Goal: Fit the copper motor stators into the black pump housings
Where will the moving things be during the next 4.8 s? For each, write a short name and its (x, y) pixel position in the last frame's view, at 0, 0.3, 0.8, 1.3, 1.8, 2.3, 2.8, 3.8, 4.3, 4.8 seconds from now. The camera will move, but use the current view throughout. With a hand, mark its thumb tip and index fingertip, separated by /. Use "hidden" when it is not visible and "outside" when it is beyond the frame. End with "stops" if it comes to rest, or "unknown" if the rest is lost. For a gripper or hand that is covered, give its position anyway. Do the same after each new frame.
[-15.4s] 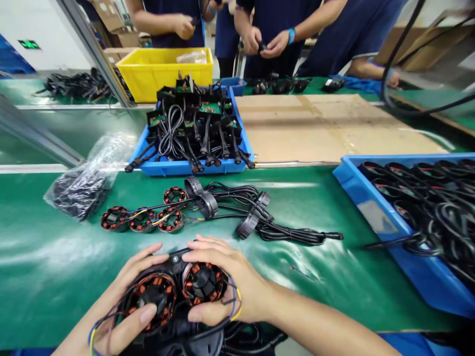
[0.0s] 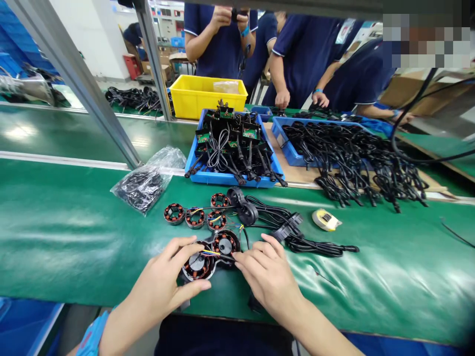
black pump housing with two copper stators: (211, 254) (211, 256) (212, 257) (217, 262) (216, 261) (216, 261) (214, 255) stops
black cable bundle with round plastic covers: (258, 302) (258, 302) (258, 302) (265, 293) (269, 288) (268, 288) (273, 266) (282, 271) stops
left hand: (205, 279)/(202, 249) (205, 282)/(203, 251) (205, 294)/(199, 278) (209, 300)/(196, 299) (204, 299)/(195, 296) (205, 302)/(195, 296) (204, 284)/(198, 281) (207, 291)/(208, 271) (212, 291)/(217, 270) (213, 288)/(219, 271)
right hand: (240, 260)/(233, 257) (239, 265)/(227, 258) (230, 265)/(219, 255) (233, 265)/(223, 255) (280, 271)/(272, 252) (260, 306)/(261, 262) (273, 276)/(277, 242) (316, 311)/(312, 280) unknown

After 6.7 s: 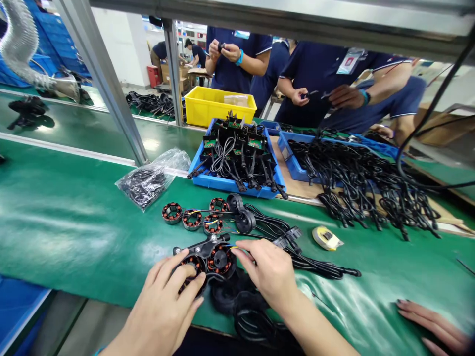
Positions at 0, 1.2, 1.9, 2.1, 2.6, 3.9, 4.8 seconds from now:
black pump housing with two copper stators: (206, 261) (209, 278) (206, 283) (206, 281) (206, 272) (204, 271) (203, 264)
left hand: (198, 290)/(205, 279) (232, 252)/(231, 253) (229, 266)/(230, 265) (230, 268)/(231, 266) (214, 248)/(228, 252) (214, 289)/(230, 251) (226, 299)/(228, 265)
right hand: (238, 249)/(238, 248) (249, 279)/(241, 275) (245, 298)/(238, 290) (247, 293)/(239, 283) (228, 281)/(221, 271) (252, 259)/(244, 255) (244, 269)/(240, 273)

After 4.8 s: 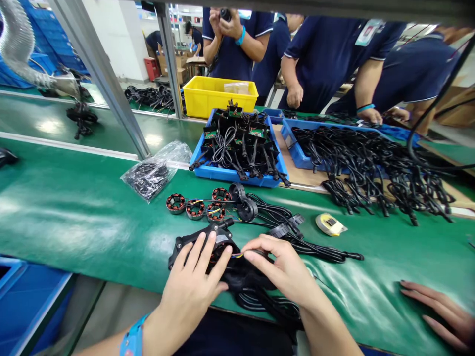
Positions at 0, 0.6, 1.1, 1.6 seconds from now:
left hand: (229, 279)/(230, 249) (220, 280)/(232, 265) (223, 281)/(234, 266) (201, 269)/(214, 254)
right hand: (245, 252)/(241, 256) (230, 244)/(234, 245) (236, 256)/(232, 246) (218, 262)/(212, 260)

